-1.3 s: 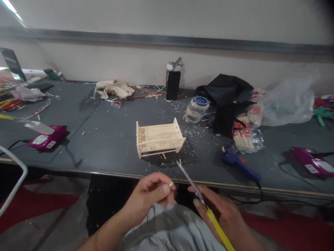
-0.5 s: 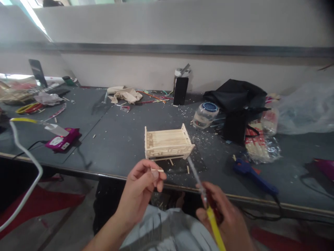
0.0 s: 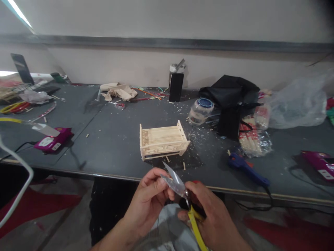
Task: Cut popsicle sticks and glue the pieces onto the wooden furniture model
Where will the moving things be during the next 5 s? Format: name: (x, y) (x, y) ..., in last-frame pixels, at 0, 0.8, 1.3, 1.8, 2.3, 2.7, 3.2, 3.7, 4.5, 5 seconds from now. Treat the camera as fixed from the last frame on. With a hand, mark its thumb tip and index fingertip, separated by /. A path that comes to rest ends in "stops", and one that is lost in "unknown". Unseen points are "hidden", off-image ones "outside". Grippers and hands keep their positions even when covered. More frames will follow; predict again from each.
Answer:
scissors with red and yellow handles: (188, 203) (199, 201) (193, 203) (195, 204) (196, 207) (197, 206) (198, 207) (196, 208) (197, 199) (218, 155)
short wooden stick piece: (166, 177) (164, 174) (168, 183) (170, 186) (173, 188) (176, 190) hidden hidden hidden (169, 166)
left hand: (167, 180)/(168, 179) (167, 177)/(165, 177) (171, 186)/(173, 185) (175, 188)/(176, 193) (177, 193)/(179, 200) (178, 193)/(178, 194) (179, 192)/(178, 197) (177, 196)/(175, 193) (177, 188)/(173, 187) (169, 169)/(172, 169)
right hand: (182, 209)/(183, 188) (193, 206)/(191, 187) (189, 211)/(185, 191) (190, 214)/(187, 193) (204, 211)/(186, 196) (198, 209)/(186, 195) (205, 212)/(186, 195) (200, 212)/(187, 200) (202, 203)/(186, 189) (211, 157)/(213, 149)

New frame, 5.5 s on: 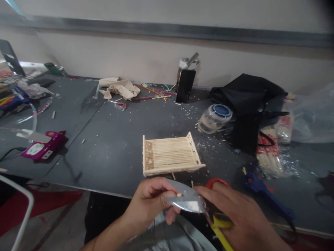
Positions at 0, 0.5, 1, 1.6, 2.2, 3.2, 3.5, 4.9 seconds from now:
scissors with red and yellow handles: (207, 208) (208, 197) (209, 194) (218, 166) (202, 153) (197, 184) (197, 184) (216, 166)
wooden stick furniture model: (171, 155) (171, 155) (171, 155) (170, 153) (158, 136) stops
short wooden stick piece: (178, 195) (177, 186) (151, 179) (126, 172) (141, 156) (170, 172) hidden (160, 162)
left hand: (175, 195)/(179, 201) (175, 183)/(176, 193) (176, 182)/(174, 196) (125, 177)/(129, 176) (138, 157)/(141, 156) (174, 172)/(171, 176) (174, 173)/(172, 178) (161, 163)/(162, 164)
right hand: (208, 207)/(193, 191) (211, 202)/(192, 189) (220, 199)/(196, 184) (202, 168)/(200, 159) (193, 156)/(188, 144) (204, 186)/(187, 175) (205, 187)/(189, 177) (223, 171)/(216, 158)

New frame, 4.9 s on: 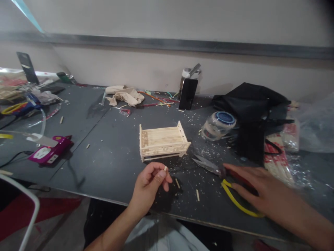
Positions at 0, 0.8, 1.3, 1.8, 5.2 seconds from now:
blue hot glue gun: (281, 202) (281, 202) (281, 202) (240, 200) hidden
short wooden stick piece: (165, 169) (162, 168) (159, 167) (157, 164) (149, 162)
left hand: (166, 169)/(166, 171) (166, 172)/(163, 173) (164, 170)/(161, 170) (159, 169)/(158, 165) (151, 165)/(153, 166)
right hand: (230, 180)/(222, 166) (280, 195)/(270, 179) unknown

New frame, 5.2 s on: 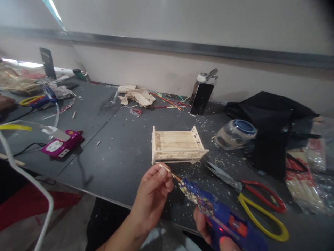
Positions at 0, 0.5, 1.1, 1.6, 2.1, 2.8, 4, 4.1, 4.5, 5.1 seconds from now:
blue hot glue gun: hidden hidden (223, 217) (223, 217) (238, 168) (251, 127) (246, 129) stops
short wooden stick piece: (164, 167) (169, 169) (168, 168) (168, 168) (173, 179) (176, 180) (168, 173) (167, 174) (165, 172) (166, 162)
left hand: (167, 170)/(168, 171) (171, 170)/(173, 171) (171, 170)/(172, 170) (171, 171)/(172, 171) (174, 181)/(173, 184) (179, 183)/(177, 184) (160, 177)/(165, 173) (161, 178)/(166, 179) (159, 175)/(164, 177) (154, 163)/(153, 147)

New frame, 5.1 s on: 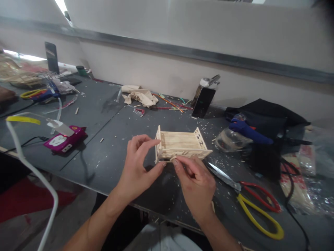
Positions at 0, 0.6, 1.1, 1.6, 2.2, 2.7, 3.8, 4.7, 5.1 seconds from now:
left hand: (160, 160)/(160, 144) (166, 155)/(171, 152) (164, 154)/(171, 156) stops
right hand: (176, 160)/(173, 159) (174, 156)/(170, 155) (173, 155)/(170, 156) (173, 156)/(170, 157) (184, 159)/(182, 158) (176, 153)/(173, 145) (172, 150)/(173, 154) (173, 153)/(168, 148) (175, 154)/(167, 148)

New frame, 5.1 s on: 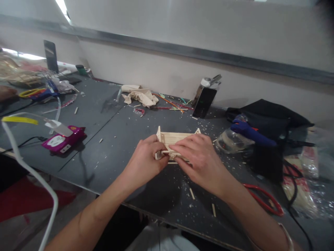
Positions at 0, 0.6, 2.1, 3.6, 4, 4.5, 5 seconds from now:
short wooden stick piece: (192, 193) (192, 193) (192, 193) (169, 170) (169, 162) (168, 165) (170, 173)
left hand: (165, 155)/(169, 158) (164, 156)/(168, 157) (190, 221)/(194, 232) (170, 180)/(168, 177) (163, 157)/(166, 149) (164, 154)/(167, 152) (163, 154)/(166, 152)
right hand: (175, 156)/(168, 150) (177, 156)/(168, 150) (235, 214)/(225, 210) (175, 173)/(171, 172) (172, 164)/(170, 162) (171, 166)/(168, 164) (173, 173)/(170, 172)

